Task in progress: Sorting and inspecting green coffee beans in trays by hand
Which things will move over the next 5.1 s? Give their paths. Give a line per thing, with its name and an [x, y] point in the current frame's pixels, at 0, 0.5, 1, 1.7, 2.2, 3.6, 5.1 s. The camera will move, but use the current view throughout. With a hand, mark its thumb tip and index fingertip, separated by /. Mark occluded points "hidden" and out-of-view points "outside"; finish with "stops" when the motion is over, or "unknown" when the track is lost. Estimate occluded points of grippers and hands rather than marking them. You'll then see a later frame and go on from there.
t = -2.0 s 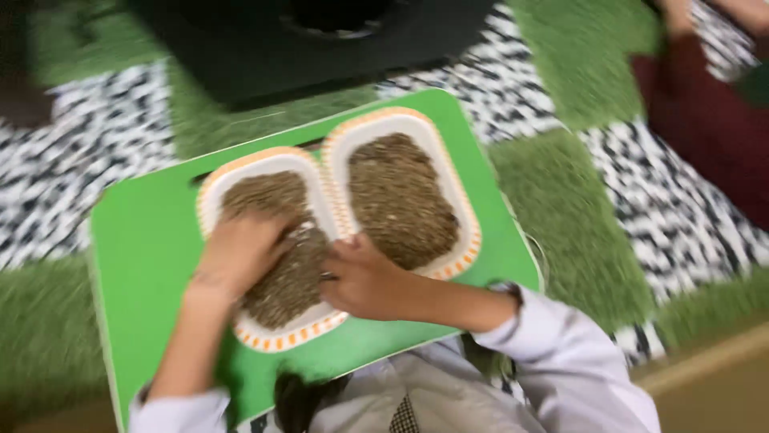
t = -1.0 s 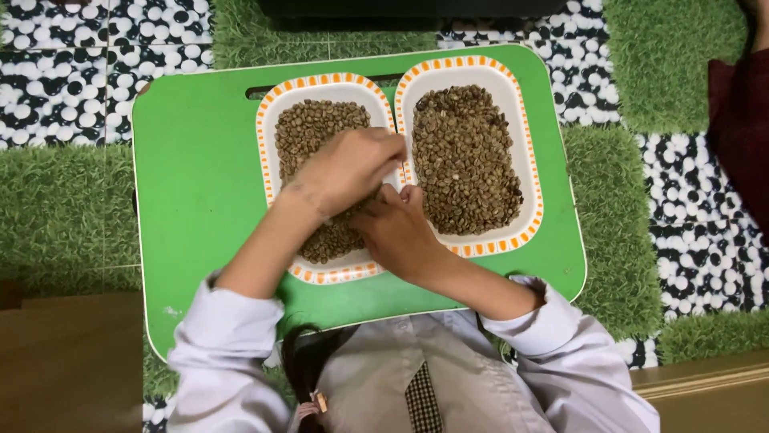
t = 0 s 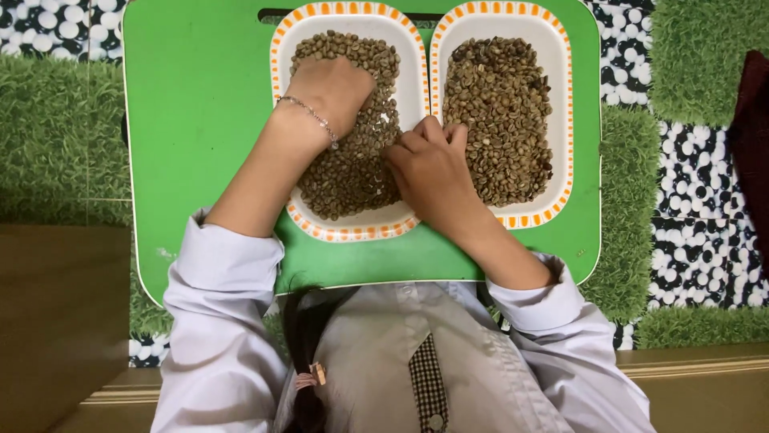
left hand: [337, 103]/[350, 104] [383, 90]/[400, 88] [462, 131]/[490, 103] [339, 109]/[357, 109] [453, 122]/[472, 81] [392, 81]/[409, 68] [400, 118]/[411, 122]
right hand: [387, 160]/[390, 163] [382, 166]/[380, 164] [479, 125]/[491, 119] [367, 167]/[371, 161] [477, 140]/[501, 119] [380, 166]/[381, 167] [446, 136]/[451, 133]

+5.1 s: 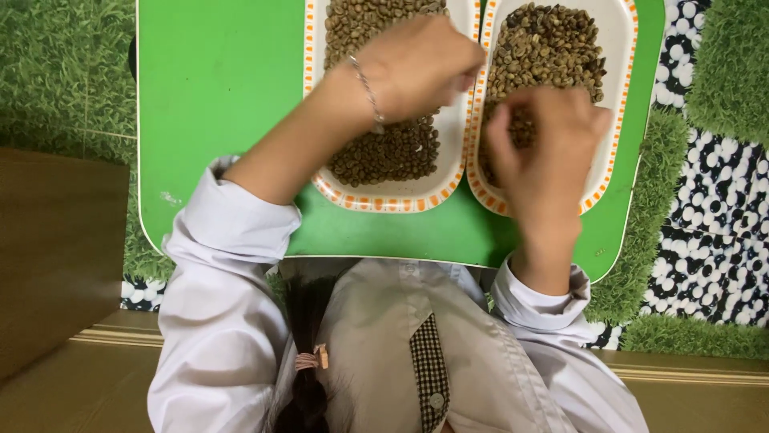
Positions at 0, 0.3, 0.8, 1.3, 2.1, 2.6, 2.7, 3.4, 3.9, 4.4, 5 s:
left hand: [447, 82]/[458, 88] [466, 77]/[506, 64] [391, 78]/[390, 78] [479, 91]/[483, 91] [407, 107]/[414, 98] [406, 86]/[413, 92] [408, 77]/[415, 90] [498, 115]/[517, 101] [372, 105]/[366, 107] [361, 100]/[361, 104] [399, 102]/[383, 100]
right hand: [500, 109]/[507, 106] [524, 113]/[532, 94] [394, 154]/[400, 143] [491, 135]/[500, 131] [415, 170]/[420, 162] [406, 170]/[412, 162] [408, 167]/[414, 159] [495, 134]/[504, 124] [398, 173]/[408, 164] [526, 121]/[527, 116] [404, 153]/[412, 151]

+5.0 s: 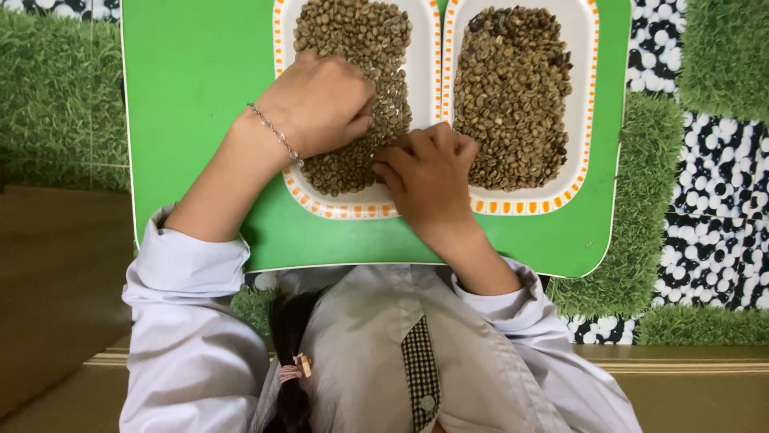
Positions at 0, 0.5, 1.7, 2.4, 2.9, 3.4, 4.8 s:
left hand: [368, 113]/[354, 112] [428, 69]/[444, 63] [450, 109]/[486, 90] [345, 83]/[346, 83] [430, 103]/[438, 112] [378, 115]/[385, 112] [408, 119]/[418, 91]
right hand: [375, 160]/[383, 158] [453, 151]/[462, 141] [478, 143]/[497, 127] [353, 173]/[356, 164] [467, 136]/[472, 129] [385, 166]/[397, 151] [468, 139]/[460, 131]

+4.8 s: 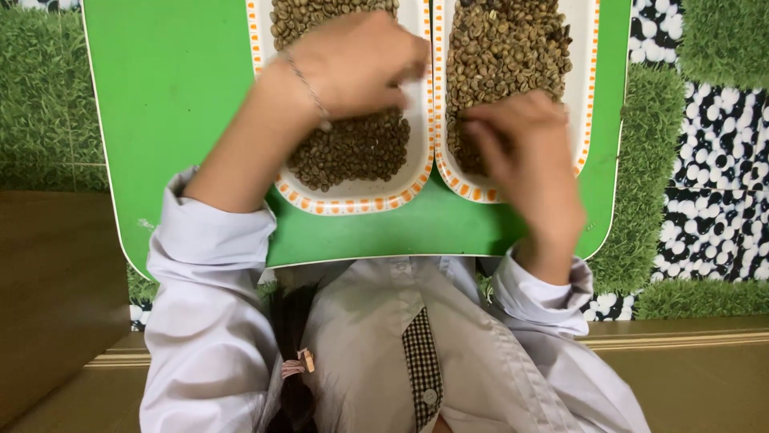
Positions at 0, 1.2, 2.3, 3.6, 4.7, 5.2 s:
left hand: [403, 106]/[413, 76] [431, 110]/[436, 85] [478, 113]/[494, 95] [485, 91]/[483, 98] [402, 70]/[414, 82] [471, 116]/[479, 114]
right hand: [468, 127]/[459, 119] [455, 148]/[467, 129] [486, 128]/[503, 122] [479, 140]/[502, 114] [364, 163]/[361, 154] [481, 149]/[491, 125]

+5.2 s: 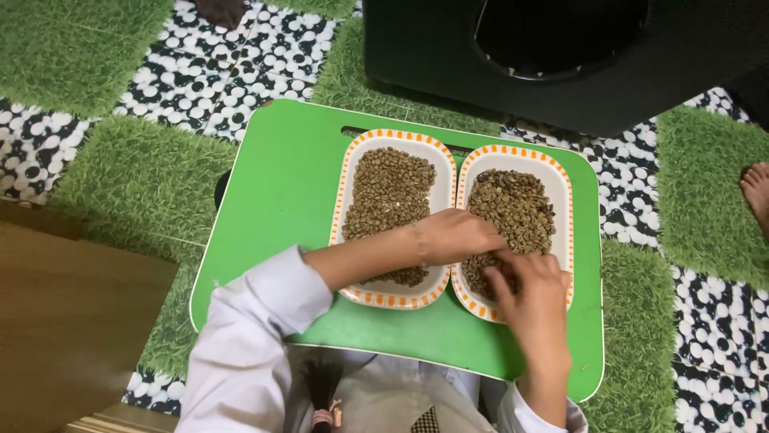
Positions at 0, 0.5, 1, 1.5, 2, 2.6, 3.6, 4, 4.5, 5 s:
left hand: [482, 250]/[488, 249] [383, 237]/[383, 239] [389, 231]/[393, 236] [483, 245]/[481, 241] [399, 238]/[400, 230] [422, 220]/[432, 225] [413, 235]/[414, 235] [458, 229]/[462, 232] [420, 224]/[425, 228] [407, 229]/[408, 233]
right hand: [487, 273]/[496, 257] [403, 281]/[412, 271] [406, 274]/[412, 270] [470, 270]/[479, 274] [412, 275]/[420, 267] [407, 266]/[414, 263] [397, 272]/[402, 265] [476, 254]/[483, 248] [406, 280]/[414, 266] [418, 263]/[424, 258]

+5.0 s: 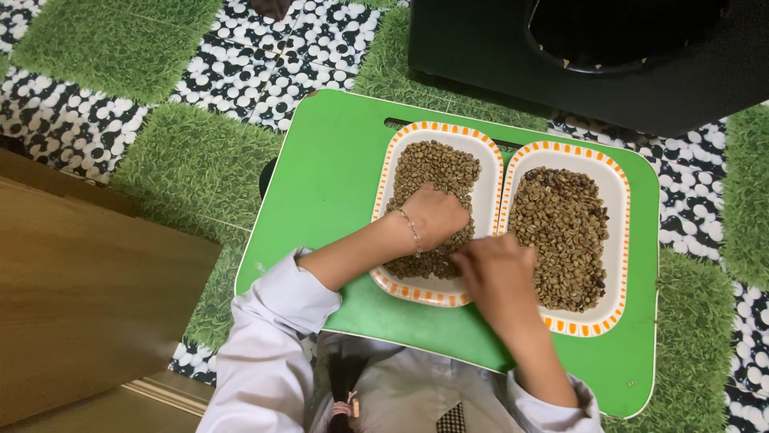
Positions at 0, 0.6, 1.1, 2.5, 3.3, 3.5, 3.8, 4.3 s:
left hand: [445, 224]/[446, 229] [530, 220]/[530, 219] [442, 217]/[446, 221] [473, 227]/[479, 218] [442, 217]/[450, 225] [447, 216]/[457, 223] [509, 217]/[529, 223] [439, 237]/[441, 218]
right hand: [457, 260]/[462, 256] [472, 273]/[483, 258] [435, 268]/[446, 266] [445, 278]/[458, 266] [442, 270]/[449, 266] [444, 267]/[451, 263] [522, 251]/[530, 246] [431, 280]/[444, 267]

